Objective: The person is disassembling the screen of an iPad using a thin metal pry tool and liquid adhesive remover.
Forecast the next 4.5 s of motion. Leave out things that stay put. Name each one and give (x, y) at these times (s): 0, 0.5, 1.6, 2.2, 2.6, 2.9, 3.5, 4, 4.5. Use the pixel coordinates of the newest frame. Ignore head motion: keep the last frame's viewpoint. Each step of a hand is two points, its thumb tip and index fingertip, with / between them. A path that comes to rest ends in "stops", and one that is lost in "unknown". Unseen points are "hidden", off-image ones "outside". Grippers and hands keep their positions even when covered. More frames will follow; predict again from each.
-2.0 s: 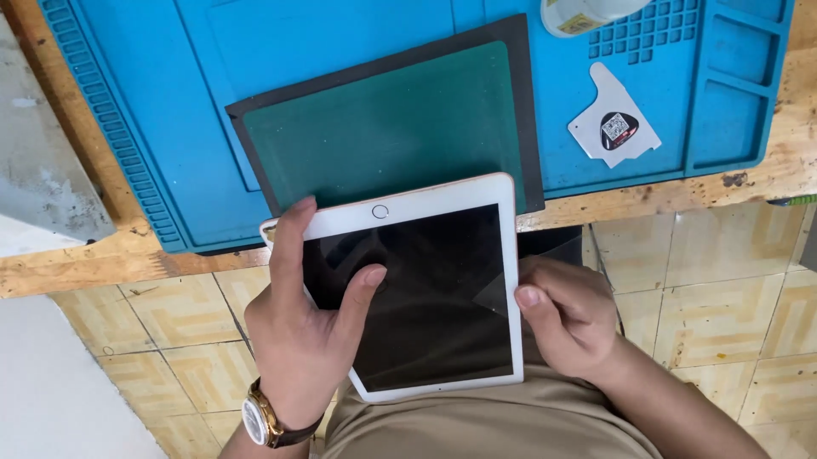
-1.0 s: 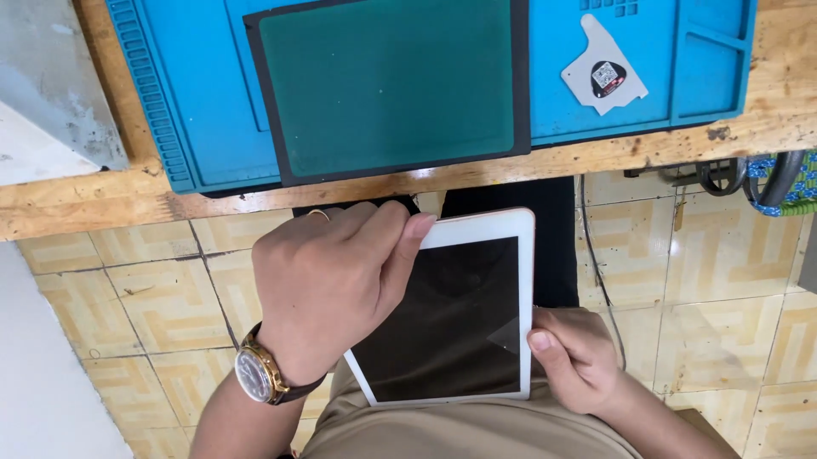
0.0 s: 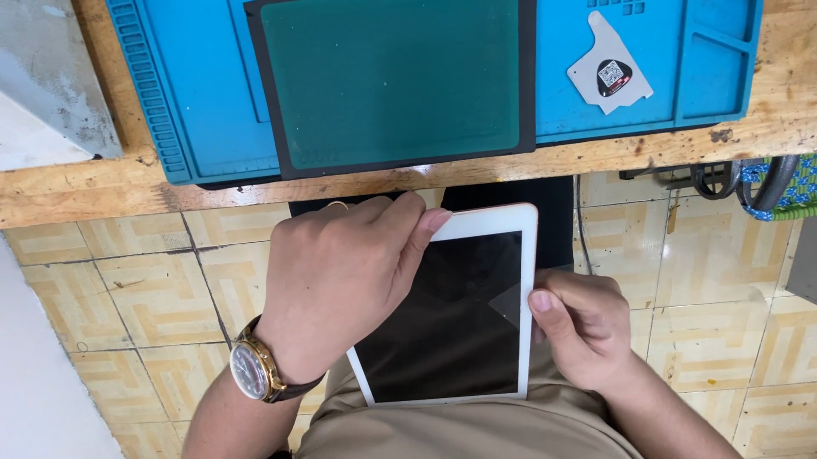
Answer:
white iPad: (434, 309) (433, 306) (452, 325) (453, 309) (456, 312) (452, 314) (446, 315) stops
clear plastic sheet: (625, 312) (630, 336) (663, 327) (657, 273) (663, 239) (661, 229) (665, 195) (647, 233) (630, 242)
left hand: (436, 213)/(396, 236) (441, 216)/(395, 248) (469, 231)/(414, 262) (464, 226)/(411, 257) (471, 231)/(416, 260) (464, 231)/(412, 261) (453, 230)/(403, 262) (454, 234)/(407, 257) (457, 239)/(410, 262)
right hand: (535, 295)/(547, 336) (544, 314)/(553, 352) (578, 279)/(578, 317) (576, 257)/(577, 311) (585, 241)/(593, 300) (573, 245)/(595, 293) (581, 253)/(585, 290) (565, 271)/(572, 308) (567, 278)/(588, 314)

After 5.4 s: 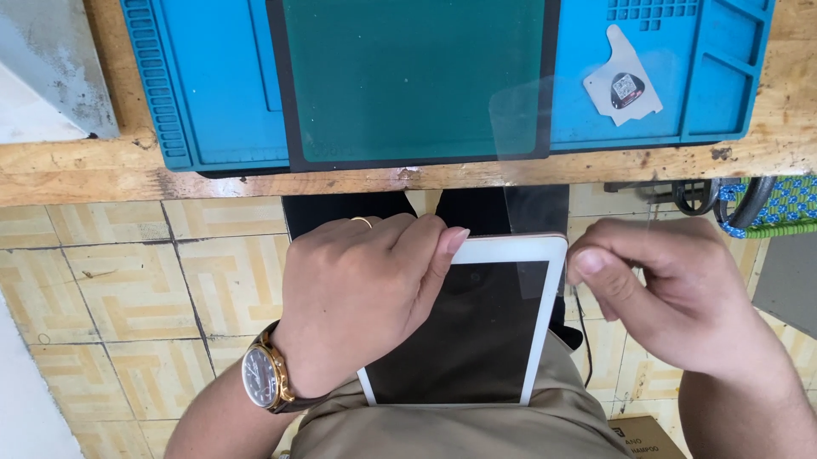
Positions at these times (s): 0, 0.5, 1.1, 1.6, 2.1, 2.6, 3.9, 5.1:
white iPad: (448, 321) (450, 320) (415, 305) (364, 309) (372, 79) (367, 109) (357, 76) (405, 32)
clear plastic sheet: (587, 179) (613, 215) (535, 315) (557, 333) outside outside outside outside
left hand: (459, 234)/(414, 264) (455, 230)/(410, 264) (367, 213)/(350, 246) (224, 242)/(231, 245) outside (197, 147)/(145, 85) (320, 217)/(377, 59) (654, 159)/(487, 31)
right hand: (580, 259)/(572, 290) (565, 271)/(581, 305) (515, 354)/(539, 375) (545, 397)/(548, 380) (702, 72)/(675, 6) (785, 93)/(691, 40) (752, 75)/outside (718, 32)/outside

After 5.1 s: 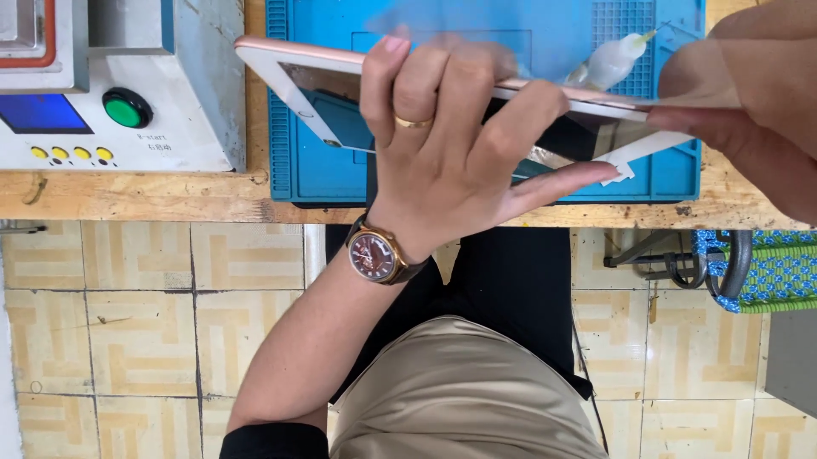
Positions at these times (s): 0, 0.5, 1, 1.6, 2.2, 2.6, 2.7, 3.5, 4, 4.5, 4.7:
white iPad: (460, 112) (475, 106) (471, 125) (497, 302) (516, 289) (512, 294) (513, 295) (515, 296) (526, 293) (519, 308) (517, 308)
clear plastic sheet: (562, 64) (599, 206) (476, 241) (391, 210) (399, 226) (402, 230) (403, 230) (401, 230) (403, 232) (400, 259) (399, 258)
needle-tip squeeze bottle: (610, 64) (610, 64) (610, 64) (610, 64) (578, 117) (548, 191) (539, 187) (539, 189) (626, 142) (677, 114) (648, 107)
left hand: (621, 164)/(536, 97) (603, 139)/(532, 46) (387, 133)/(335, 99) (433, 322)/(430, 322) (458, 339)/(416, 352) (459, 347)/(413, 361) (460, 350)/(417, 365) (459, 350)/(417, 365) (464, 352)/(419, 367) (464, 358)/(433, 375) (466, 355)/(427, 374)
right hand: (667, 125)/(666, 82) (712, 126)/(697, 95) (573, 171)/(583, 194) (549, 232)/(544, 206) (555, 158)/(551, 94) (547, 247)/(525, 159) (534, 236)/(516, 157) (535, 234)/(517, 158) unknown

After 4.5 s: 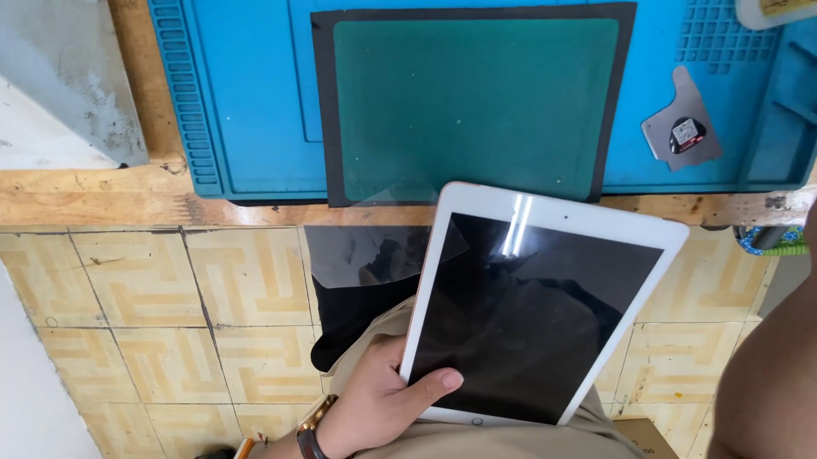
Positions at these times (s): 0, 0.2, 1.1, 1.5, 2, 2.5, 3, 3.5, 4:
white iPad: (530, 309) (527, 309) (523, 295) (522, 294) (518, 296) (522, 295) (525, 295) (521, 289) (519, 290)
clear plastic sheet: (383, 242) (381, 242) (376, 235) (377, 234) (382, 240) (385, 244) (386, 250) (388, 262) (386, 263)
needle-tip squeeze bottle: (779, 10) (760, 13) stops
flat metal pry tool with QR sticker: (682, 129) (682, 129) (576, 192) (572, 189) (548, 206) (523, 209) (530, 199) (515, 203) (487, 189)
left hand: (459, 370)/(422, 385) (462, 367)/(415, 386) (467, 319)/(411, 339) (467, 319)/(409, 339) (478, 325)/(453, 274) (482, 328)/(452, 257) (479, 332)/(445, 282) (473, 327)/(435, 243) (470, 325)/(435, 237)
right hand: outside/(808, 162) (665, 140)/(735, 109) (569, 196)/(574, 183) (566, 195)/(573, 182) (572, 191)/(574, 202) (538, 187)/(550, 195) (528, 206)/(547, 183) (550, 180)/(545, 189) (489, 197)/(526, 189)

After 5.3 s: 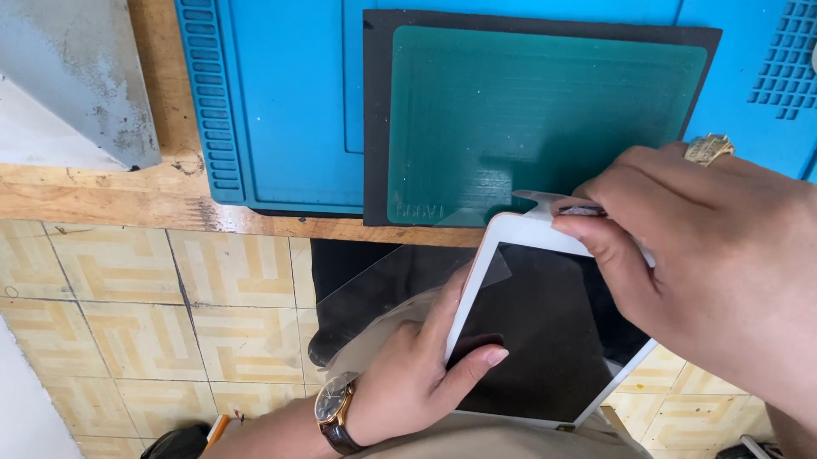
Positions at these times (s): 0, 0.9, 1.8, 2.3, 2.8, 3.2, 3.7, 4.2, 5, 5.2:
white iPad: (554, 324) (553, 323) (558, 328) (568, 327) (573, 351) (571, 354) (573, 337) (572, 334) (560, 332) (558, 331)
clear plastic sheet: (411, 280) (412, 282) (411, 279) (408, 272) (404, 278) (394, 277) (406, 279) stops
needle-tip squeeze bottle: outside outside outside outside (638, 294) (649, 301) (717, 201) (780, 109) stops
flat metal pry tool with QR sticker: (568, 208) (529, 234) (566, 229) (559, 225) (563, 204) (564, 203) (556, 216) (552, 229) (531, 221) (519, 244)
left hand: (494, 353)/(471, 263) (494, 353)/(467, 259) (499, 356)/(470, 261) (500, 352)/(447, 368) (502, 368)/(470, 384) (500, 367)/(475, 380) (501, 356)/(444, 372) stops
right hand: (571, 211)/(606, 222) (580, 207)/(577, 225) (552, 238)/(582, 201) unknown

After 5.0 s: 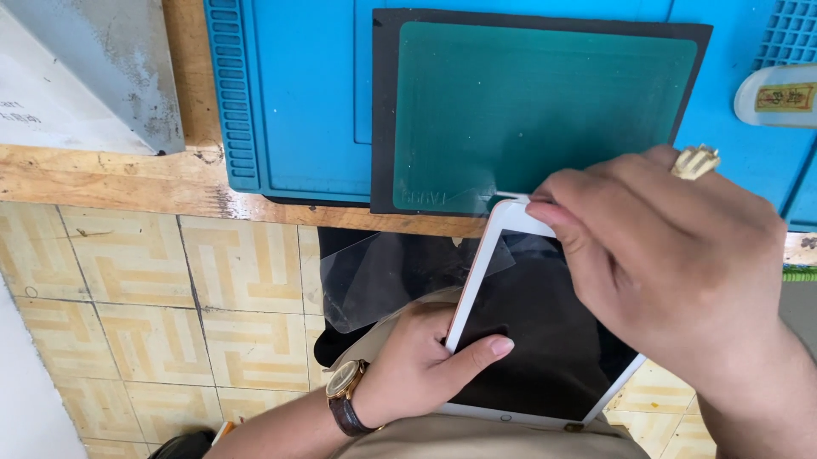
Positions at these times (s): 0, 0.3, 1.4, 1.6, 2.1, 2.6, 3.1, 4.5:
clear plastic sheet: (411, 270) (412, 270) (411, 272) (411, 273) (411, 270) (413, 270) (413, 270) (424, 254)
flat metal pry tool with QR sticker: (530, 199) (518, 221) (528, 191) (537, 221) (583, 211) (583, 227) (576, 220) (603, 200)
right hand: (549, 188)/(552, 200) (548, 194)/(555, 222) (536, 194)/(560, 185) (564, 223)/(567, 217) (596, 221)/(614, 204) (614, 229)/(615, 223) (621, 208)/(601, 216) (773, 144)/outside

